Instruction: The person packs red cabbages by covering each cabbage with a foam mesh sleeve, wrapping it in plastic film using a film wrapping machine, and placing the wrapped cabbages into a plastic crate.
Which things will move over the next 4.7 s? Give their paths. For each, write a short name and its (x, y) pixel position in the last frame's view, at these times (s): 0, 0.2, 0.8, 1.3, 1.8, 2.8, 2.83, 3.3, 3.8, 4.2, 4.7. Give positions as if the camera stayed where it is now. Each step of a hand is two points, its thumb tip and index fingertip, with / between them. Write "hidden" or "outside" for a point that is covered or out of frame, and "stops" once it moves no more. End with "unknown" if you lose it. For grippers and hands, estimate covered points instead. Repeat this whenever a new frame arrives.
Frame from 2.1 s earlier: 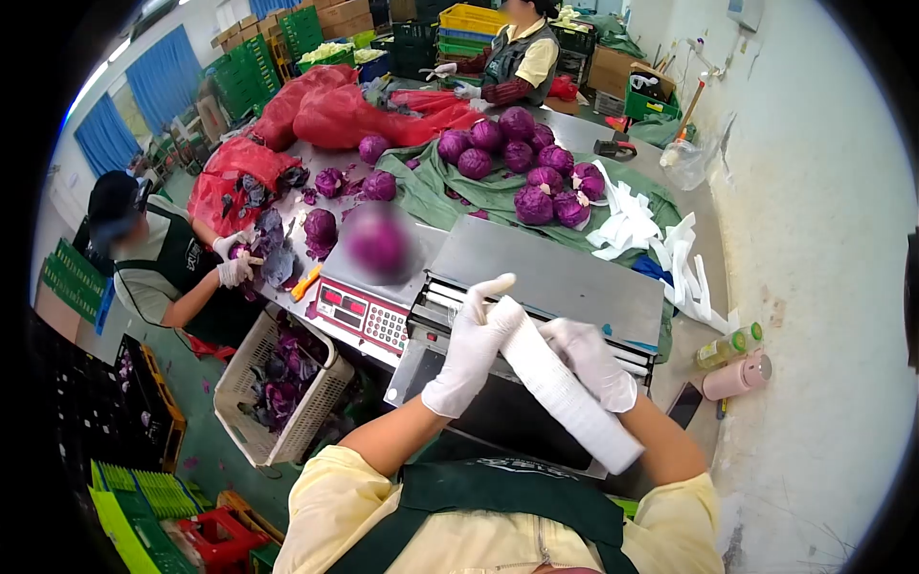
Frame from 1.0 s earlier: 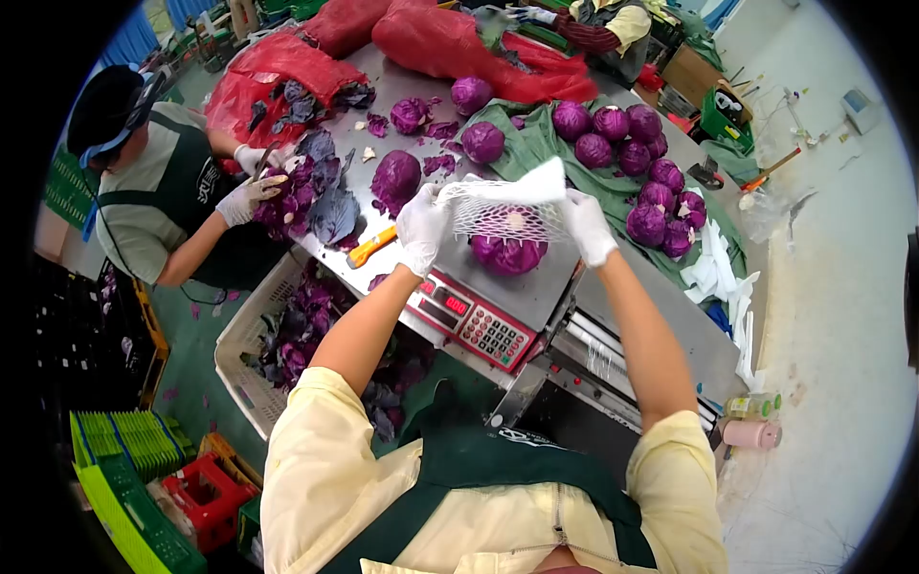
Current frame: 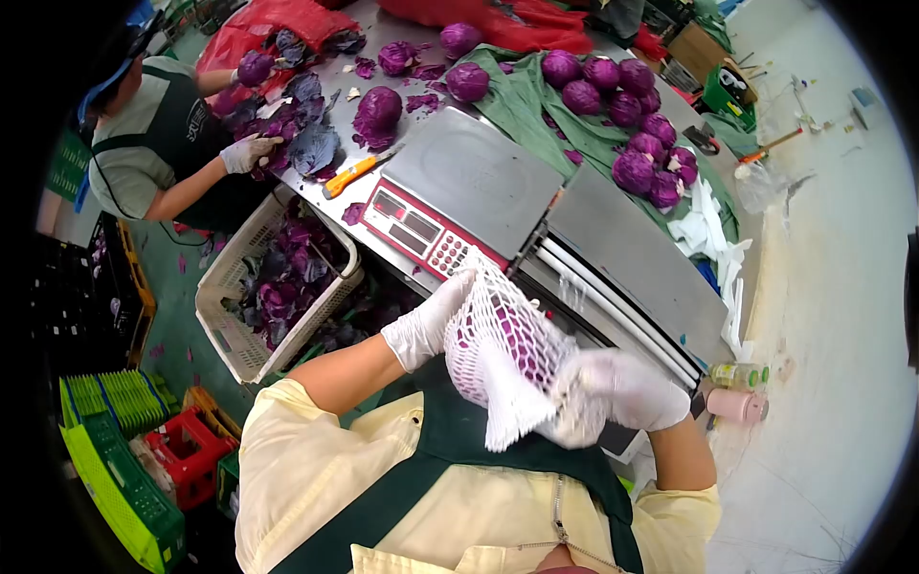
red cabbage: (498, 352) (554, 408) (679, 391) (681, 300) (687, 310) (683, 303) (683, 303) (685, 300) (643, 400) (610, 417) (564, 451)
white foam mesh sleeve: (510, 356) (573, 389) (666, 394) (679, 293) (688, 304) (682, 305) (682, 305) (685, 299) (642, 400) (610, 417) (564, 451)
clear plastic film: hidden hidden hidden hidden hidden (646, 354) (652, 354) (683, 300) (634, 371) (607, 415) (562, 452)
left hand: (482, 267)/(519, 290) (538, 302)/(573, 321) (715, 356)/(705, 344) (695, 302)/(705, 270) (711, 294)/(714, 294) (610, 306)/(619, 308) (614, 309)/(618, 308) (653, 310)/(704, 267) (668, 352)/(648, 381) (564, 413)/(556, 409) (520, 421)/(519, 433)
right hand: (586, 374)/(548, 381) (660, 395)/(617, 366) (754, 356)/(736, 335) (719, 285)/(704, 269) (705, 314)/(718, 294) (688, 383)/(688, 380) (692, 390)/(692, 387) (706, 312)/(719, 280) (686, 404)/(652, 383) (647, 444)/(621, 430) (605, 467)/(595, 471)

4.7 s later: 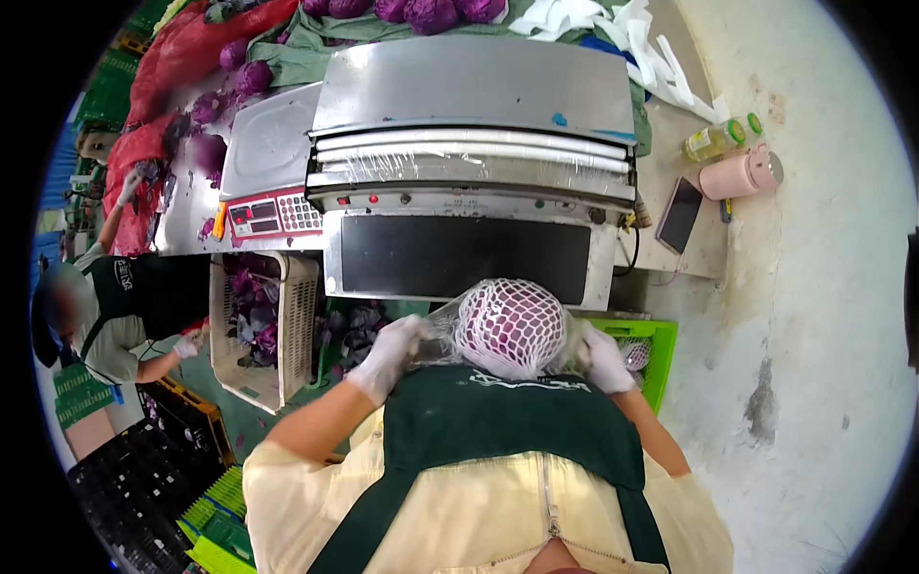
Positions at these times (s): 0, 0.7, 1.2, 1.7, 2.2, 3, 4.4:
red cabbage: (511, 329) (415, 398) (591, 439) (590, 414) (594, 398) hidden hidden
white foam mesh sleeve: (511, 329) (414, 398) (591, 439) (590, 413) (594, 398) hidden hidden
clear plastic film: (503, 331) (419, 403) (595, 443) (594, 416) (595, 399) hidden hidden
red cabbage: (253, 77) hidden hidden hidden hidden (243, 75) (258, 118)
red cabbage in mesh and film: hidden (598, 383) (598, 383) (607, 366) (629, 375) hidden hidden
left hand: (423, 320)/(433, 333) (432, 321)/(459, 313) (584, 418)/(603, 394) (581, 382)/(606, 374) (601, 406)/(616, 389) (260, 80)/(235, 65) (265, 135)/(250, 92)
right hand: (580, 326)/(571, 337) (488, 355)/(455, 342) (613, 459)/(610, 433) (607, 430)/(601, 420) (616, 399)/(614, 394) (636, 282)/(628, 282) (649, 72)/(649, 68)

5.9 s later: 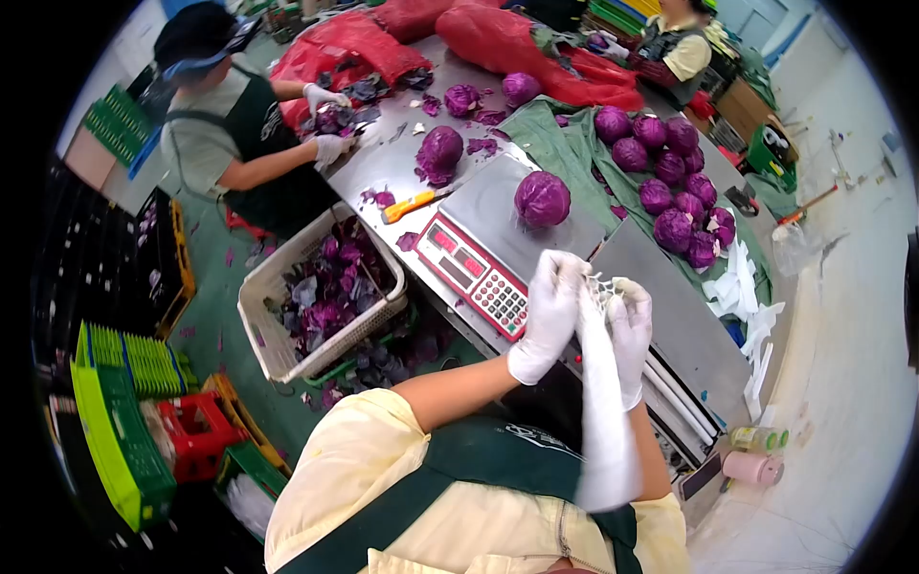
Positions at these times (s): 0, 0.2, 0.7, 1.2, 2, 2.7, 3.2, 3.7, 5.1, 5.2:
red cabbage: (541, 199) (541, 199) (543, 211) (510, 263) (706, 424) (691, 324) (684, 349) (692, 348) (617, 448) (610, 449)
white foam mesh sleeve: (603, 395) (579, 284) (544, 203) (515, 279) (702, 413) (687, 326) (681, 353) (689, 352) (616, 448) (609, 449)
clear plastic film: hidden hidden hidden hidden hidden hidden hidden (651, 392) (630, 430) (620, 437)
left hand: (579, 267)/(584, 274) (562, 282)/(567, 293) (515, 189)/(513, 192) (500, 209)/(539, 243) (684, 411)/(700, 376) (715, 298)/(710, 300) (700, 322)/(702, 312) (607, 339)/(640, 344) (622, 428)/(617, 436) (581, 439)/(584, 427)
right hand: (619, 297)/(622, 282) (630, 243)/(628, 231) (572, 190)/(572, 198) (577, 252)/(564, 269) (729, 442)/(716, 407) (719, 322)/(717, 313) (721, 344)/(718, 331) (703, 436)/(701, 419) (628, 483)/(619, 461) (635, 481)/(619, 466)

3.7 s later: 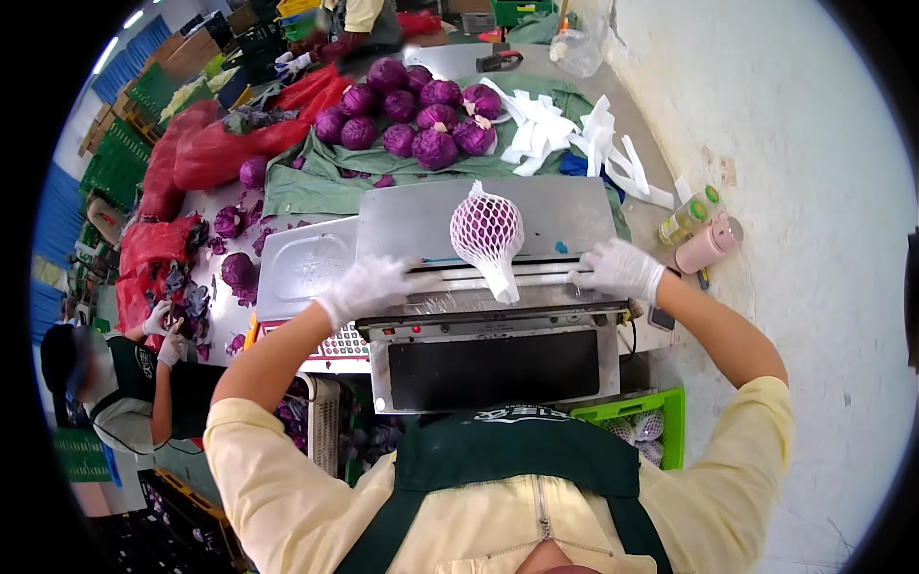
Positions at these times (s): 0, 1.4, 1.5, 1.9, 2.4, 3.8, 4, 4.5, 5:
red cabbage: (487, 230) (514, 366) (510, 372) (518, 374) (522, 409) (598, 495) (614, 511) (610, 502) hidden
white foam mesh sleeve: (488, 235) (514, 366) (510, 372) (518, 374) (522, 409) (597, 494) (614, 511) (609, 502) hidden
clear plastic film: (488, 298) (505, 343) (505, 356) (519, 378) (523, 410) (600, 496) (616, 512) (611, 503) hidden
left hand: (403, 300)/(432, 277) (483, 354)/(502, 358) (458, 392)/(459, 378) (433, 374)/(446, 388) (508, 414)/(521, 408) (616, 472)/(614, 462) (621, 478)/(614, 476) (608, 470)/(601, 465) (500, 392)/(509, 367)
right hand: (593, 280)/(572, 271) (546, 389)/(524, 376) (556, 380)/(536, 376) (605, 371)/(595, 389) (520, 428)/(516, 411) (618, 503)/(612, 483) (631, 512)/(622, 510) (614, 499)/(612, 500) (633, 369)/(633, 360)

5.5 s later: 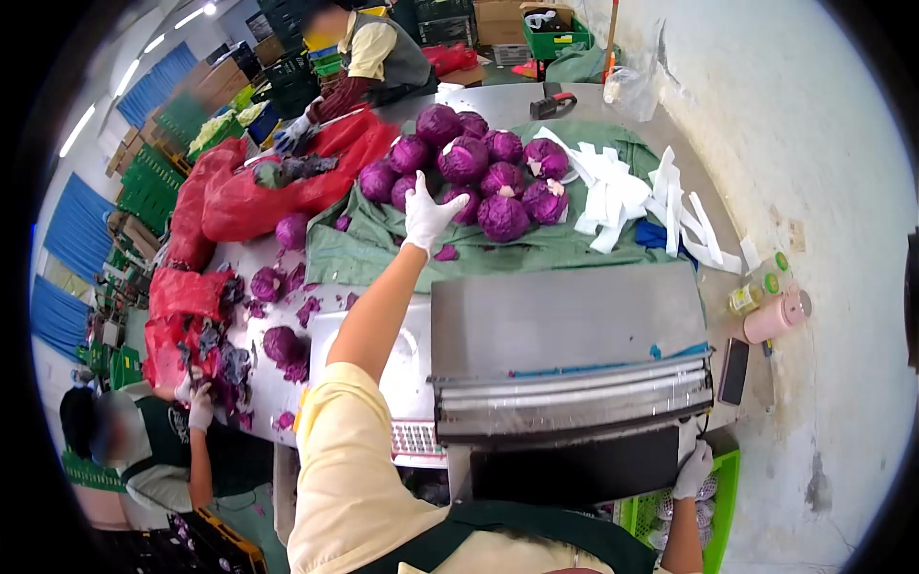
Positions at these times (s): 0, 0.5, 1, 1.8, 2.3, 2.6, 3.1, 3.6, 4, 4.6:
red cabbage: (462, 159) (471, 151) (406, 200) (377, 363) (372, 364) (372, 364) (372, 364) (372, 364) (372, 364) (390, 495)
white foam mesh sleeve: hidden hidden hidden hidden (731, 227) (638, 383) (626, 482) (480, 426) (371, 336) (402, 489)
left hand: (467, 201)/(418, 171) (490, 168)/(465, 127) (410, 191)/(394, 168) (398, 374)/(375, 324) (379, 386)/(371, 365) (660, 406)/(651, 366) (565, 464)/(558, 458) (449, 451)/(463, 438) (337, 369)/(339, 372) (331, 442)/(379, 435)
right hand: (702, 442)/(692, 445) (698, 455)/(688, 459) (698, 447)/(689, 450) (726, 320)/(722, 308) (716, 246)/(712, 238) (682, 409)/(671, 403) (572, 462)/(542, 432) (478, 353)/(475, 362) (377, 307)/(391, 311) (395, 481)/(403, 500)

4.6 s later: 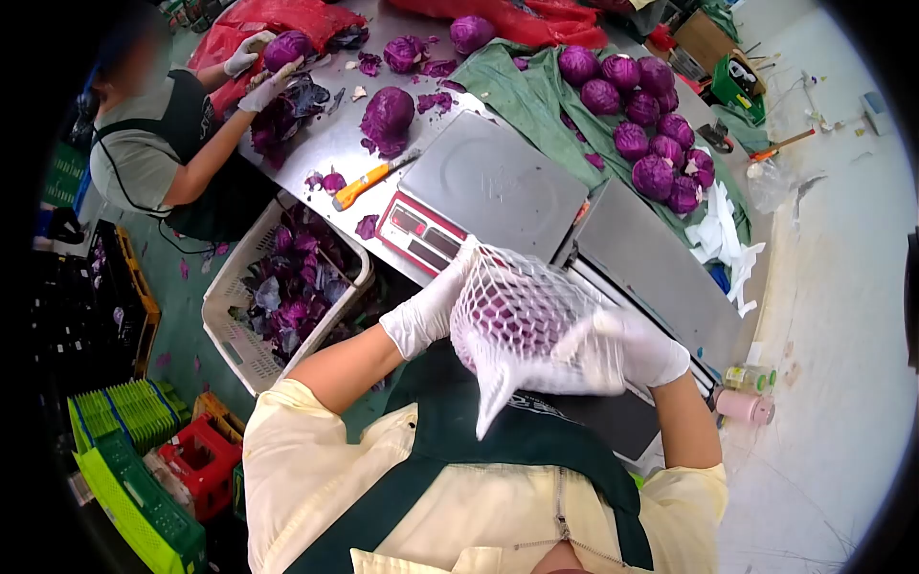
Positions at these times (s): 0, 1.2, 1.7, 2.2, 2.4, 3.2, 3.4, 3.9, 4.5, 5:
red cabbage: (505, 327) (698, 309) (706, 316) (701, 319) (701, 319) (697, 365) (633, 416) (628, 424) (582, 452) (550, 483)
white foam mesh sleeve: (528, 327) (698, 312) (712, 319) (700, 321) (700, 321) (697, 365) (633, 416) (627, 424) (582, 452) (550, 483)
clear plastic film: hidden hidden hidden (658, 365) (672, 372) (697, 365) (626, 390) (629, 429) (585, 454) (557, 489)
left hand: (476, 233)/(522, 260) (722, 300)/(727, 284) (702, 335)/(721, 324) (610, 311)/(637, 320) (640, 329)/(647, 331) (720, 323)/(694, 354) (650, 384)/(648, 416) (601, 409)/(596, 425) (579, 461)/(582, 452) (592, 448)/(584, 466)
right hand: (605, 316)/(563, 340) (739, 296)/(729, 280) (723, 342)/(738, 320) (704, 394)/(700, 384) (706, 397)/(706, 397) (713, 402)/(709, 354) (654, 448)/(638, 429) (660, 456)/(650, 453) (593, 456)/(593, 443) (617, 468)/(608, 459)

